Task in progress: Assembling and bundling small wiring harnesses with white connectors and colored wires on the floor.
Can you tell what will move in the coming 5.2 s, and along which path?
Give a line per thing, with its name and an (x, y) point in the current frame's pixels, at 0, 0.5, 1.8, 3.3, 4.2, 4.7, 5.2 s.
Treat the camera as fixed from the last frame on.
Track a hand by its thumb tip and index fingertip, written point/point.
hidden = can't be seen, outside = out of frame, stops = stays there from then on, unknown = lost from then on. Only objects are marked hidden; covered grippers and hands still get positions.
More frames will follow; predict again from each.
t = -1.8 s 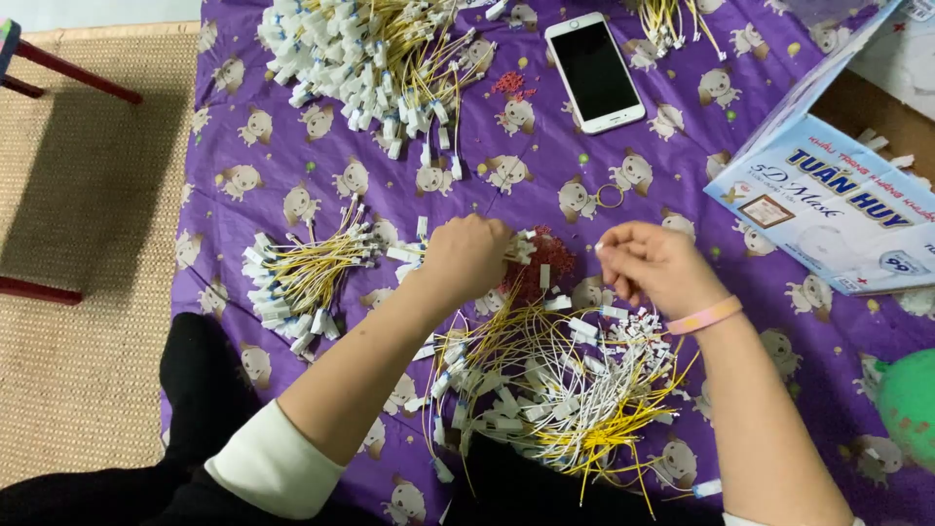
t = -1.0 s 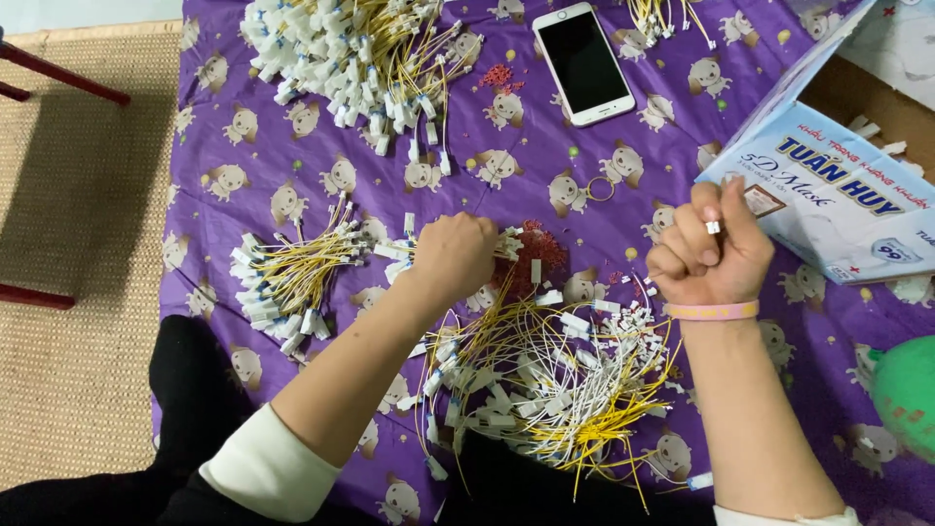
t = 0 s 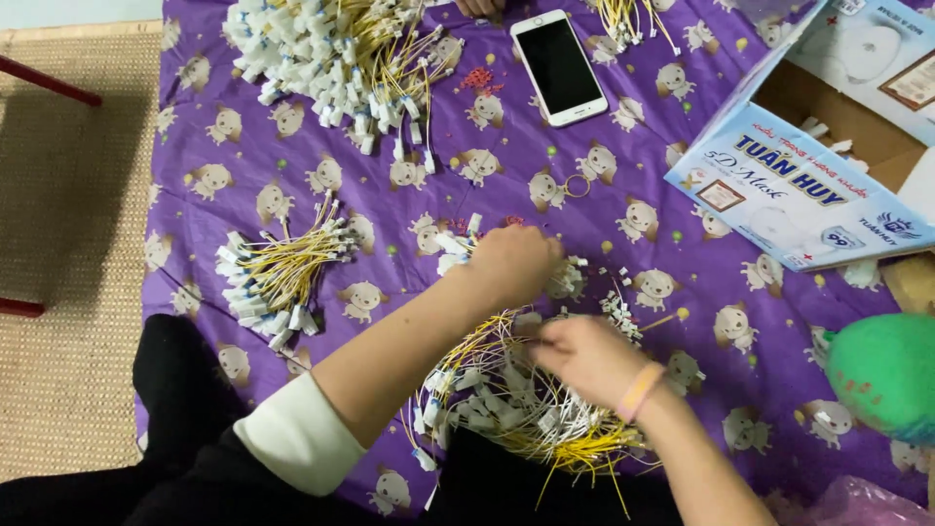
bundle of yellow and white wire harnesses: (508, 260) (517, 266) (591, 276) (410, 300) (367, 417) (369, 403) (387, 399)
handful of small white connector housings: (711, 292) (724, 328) hidden (643, 361) (509, 420) (482, 466) (507, 455)
single wire harness with white connector: hidden hidden hidden hidden hidden (420, 448) (440, 429)
left hand: (538, 269)/(536, 260) (545, 264)/(543, 257) (620, 278)/(622, 268) (462, 309)/(425, 323) (410, 416)/(391, 407) (416, 418)/(417, 421) (435, 421)/(446, 412)
right hand: (540, 344)/(537, 342) (730, 288)/(709, 287) (636, 299)/(652, 299) (630, 289)/(600, 304) (533, 368)/(474, 361) (422, 477)/(428, 487) (444, 458)/(437, 461)

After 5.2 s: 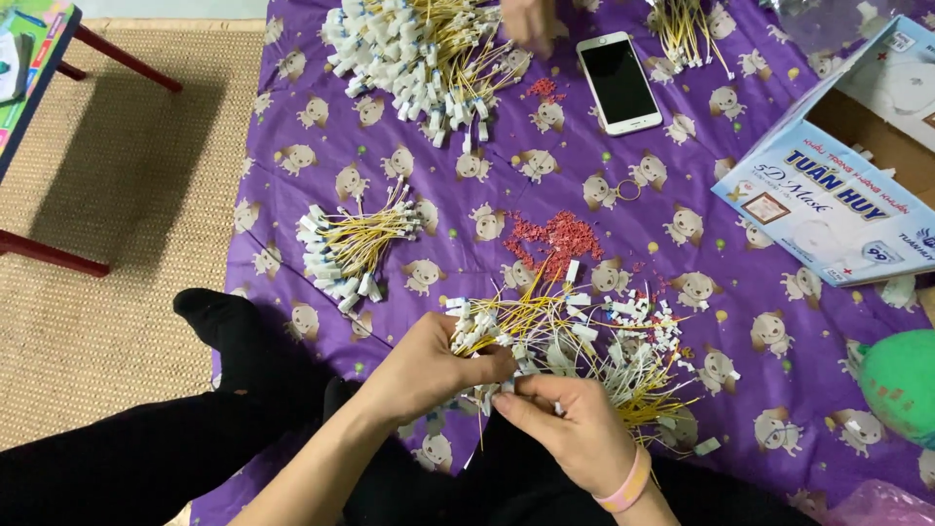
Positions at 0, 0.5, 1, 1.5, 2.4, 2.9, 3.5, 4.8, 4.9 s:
bundle of yellow and white wire harnesses: (460, 348) (454, 326) (485, 290) (505, 306) (512, 319) (469, 305) (504, 324) stops
handful of small white connector housings: (558, 408) (554, 413) hidden hidden hidden (591, 343) hidden hidden hidden
single wire harness with white connector: (503, 380) (497, 379) (498, 374) (501, 374) (497, 375) (457, 363) (481, 379) (493, 375) (491, 375)
left hand: (503, 369)/(511, 363) (498, 327)/(496, 337) (526, 289)/(529, 306) (544, 317)/(551, 322) (558, 338)/(565, 340) (516, 309)/(512, 318) (540, 338)/(548, 348) (545, 329)/(550, 340) (542, 330)/(547, 339)
right hand: (503, 406)/(494, 411) (498, 408)/(500, 421) (497, 413)/(503, 424) (614, 296)/(586, 290) (590, 309)/(580, 331) (593, 332)/(576, 304) (585, 334)/(573, 311) (574, 337)/(569, 319) (572, 339)/(567, 320)

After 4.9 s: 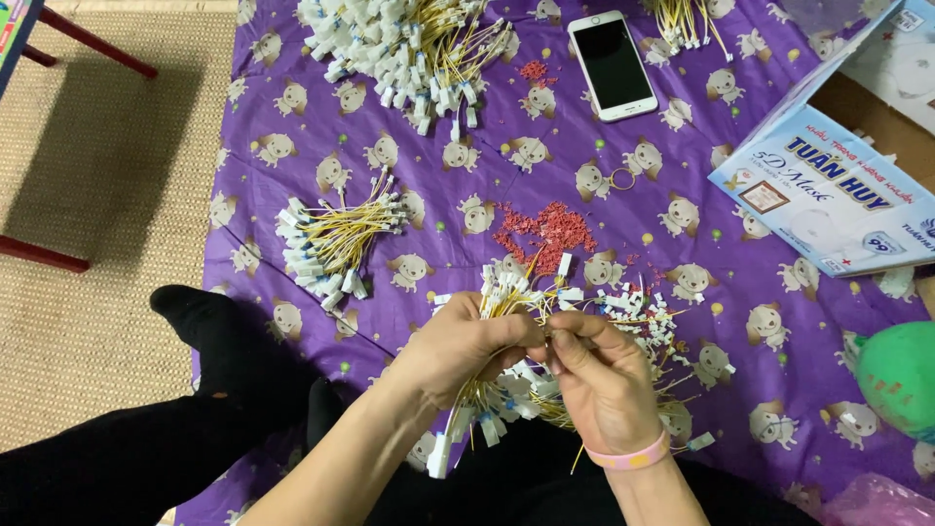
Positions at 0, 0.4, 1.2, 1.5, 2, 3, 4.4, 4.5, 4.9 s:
bundle of yellow and white wire harnesses: (494, 324) (490, 315) (404, 296) (413, 300) (442, 318) (488, 336) (500, 354) stops
single wire harness with white connector: (476, 383) (496, 353) hidden hidden hidden hidden hidden hidden hidden
single wire harness with white connector: hidden hidden hidden hidden (473, 363) (508, 372) (497, 401) stops
left hand: (529, 334)/(535, 344) (527, 338)/(539, 333) (449, 300)/(432, 295) (448, 310)/(438, 303) (485, 338)/(484, 343) (522, 348)/(523, 358) (543, 373)/(556, 374) stops
right hand: (562, 344)/(555, 324) (566, 338)/(561, 317) (571, 303)/(540, 307) (526, 324)/(506, 332) (475, 372)/(471, 386) (516, 387)/(526, 405) (578, 345)/(562, 353) (583, 346)/(568, 365) (575, 343)/(559, 359)

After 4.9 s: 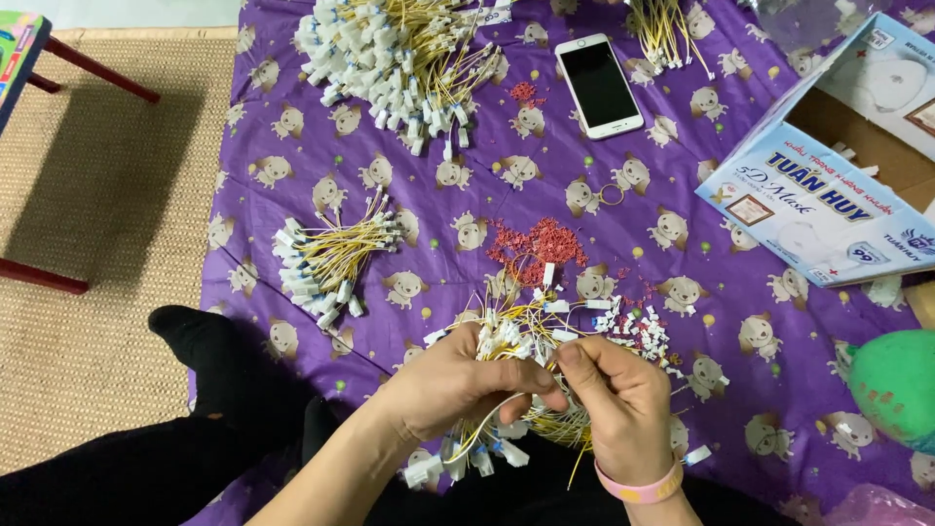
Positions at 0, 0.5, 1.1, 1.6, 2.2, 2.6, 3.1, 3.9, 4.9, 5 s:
bundle of yellow and white wire harnesses: (497, 368) (481, 353) (491, 361) (492, 359) (489, 360) (490, 354) (402, 311) (437, 336) (487, 363) (491, 364)
single wire harness with white connector: (488, 415) (478, 394) (480, 411) (478, 409) (475, 414) (490, 394) hidden hidden hidden hidden
single wire harness with white connector: hidden hidden hidden hidden hidden hidden hidden (476, 370) (480, 425) (479, 423)
left hand: (534, 380)/(544, 384) (522, 355)/(532, 376) (528, 381)/(540, 379) (528, 380)/(539, 376) (532, 379)/(544, 375) (527, 372)/(537, 377) (447, 315)/(430, 314) (474, 351)/(457, 360) (527, 386)/(532, 387) (531, 388)/(539, 387)
right hand: (566, 354)/(550, 370) (573, 347)/(548, 321) (570, 369)/(557, 347) (573, 370)/(557, 355) (560, 370)/(546, 351) (554, 371)/(541, 355) (600, 324)/(572, 316) (474, 394)/(459, 397) (574, 354)/(552, 350) (570, 356)/(555, 347)

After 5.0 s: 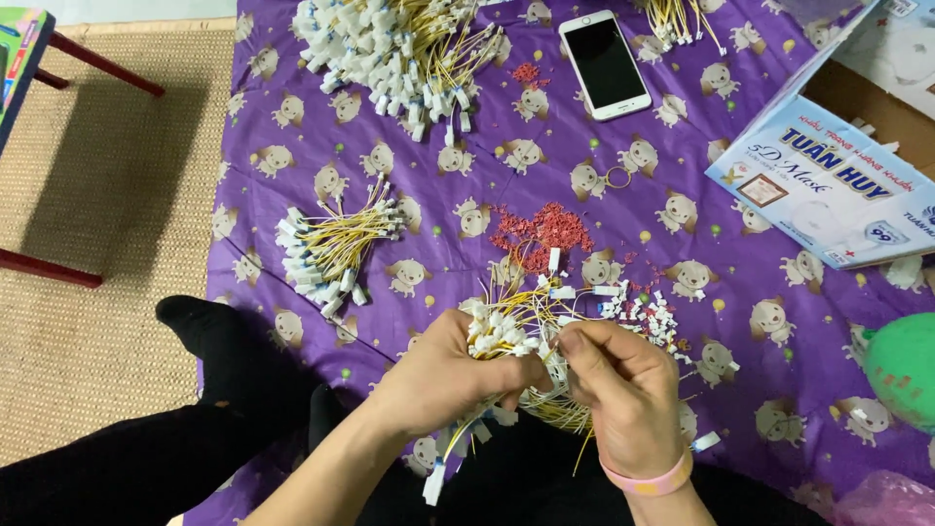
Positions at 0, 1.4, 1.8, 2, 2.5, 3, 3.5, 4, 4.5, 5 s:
bundle of yellow and white wire harnesses: (488, 355) (480, 354) (483, 360) (483, 359) (488, 363) (491, 354) (492, 348) (497, 349) (450, 290) (517, 277)
single wire harness with white connector: (476, 415) (451, 411) (451, 418) (451, 418) (446, 421) (457, 408) (484, 390) (476, 406) hidden hidden
left hand: (529, 379)/(538, 378) (508, 370)/(523, 367) (517, 377)/(530, 375) (520, 376)/(529, 377) (523, 383)/(532, 381) (522, 373)/(525, 380) (514, 369)/(525, 369) (522, 357)/(523, 361) (494, 277)/(497, 310) (541, 280)/(538, 286)
right hand: (570, 345)/(555, 336) (556, 356)/(533, 331) (565, 369)/(543, 345) (568, 364)/(551, 347) (570, 352)/(551, 365) (554, 356)/(542, 365) (564, 353)/(554, 354) (567, 347)/(555, 348) (698, 305)/(658, 306) (658, 292)/(617, 305)

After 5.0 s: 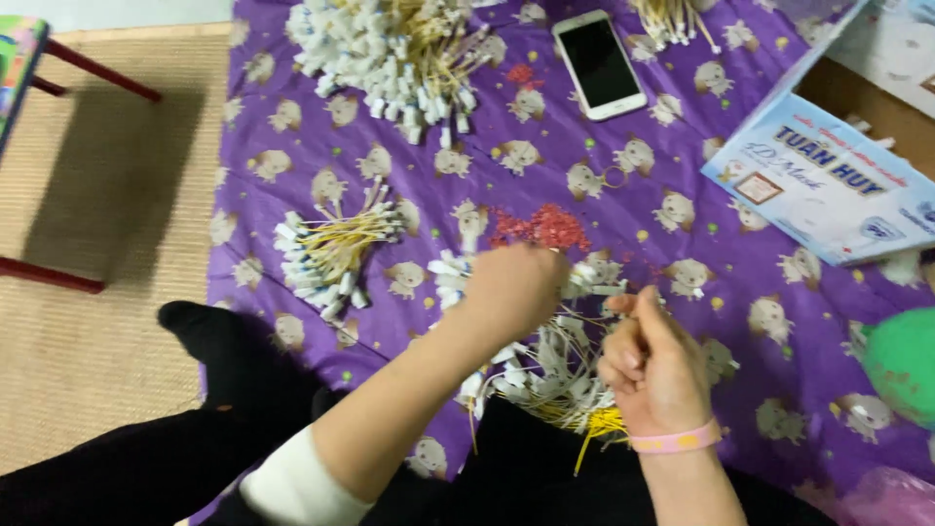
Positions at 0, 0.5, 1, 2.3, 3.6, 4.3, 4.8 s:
bundle of yellow and white wire harnesses: (514, 279) (516, 325) (464, 345) (489, 360) (490, 363) (462, 351) (469, 358)
single wire harness with white connector: hidden hidden (528, 343) (502, 417) (507, 392) (492, 377) (493, 392)
left hand: (539, 281)/(535, 288) (524, 344)/(577, 297) (511, 347)/(517, 345) (526, 381)/(539, 380) (523, 373)/(530, 374) (499, 363)/(512, 368) (504, 375)/(513, 380)
right hand: (653, 292)/(613, 306) (608, 302)/(575, 347) (536, 365)/(522, 346) (562, 359)/(548, 348) (564, 347)/(547, 341) (560, 342)/(540, 351) (564, 361)/(550, 343)

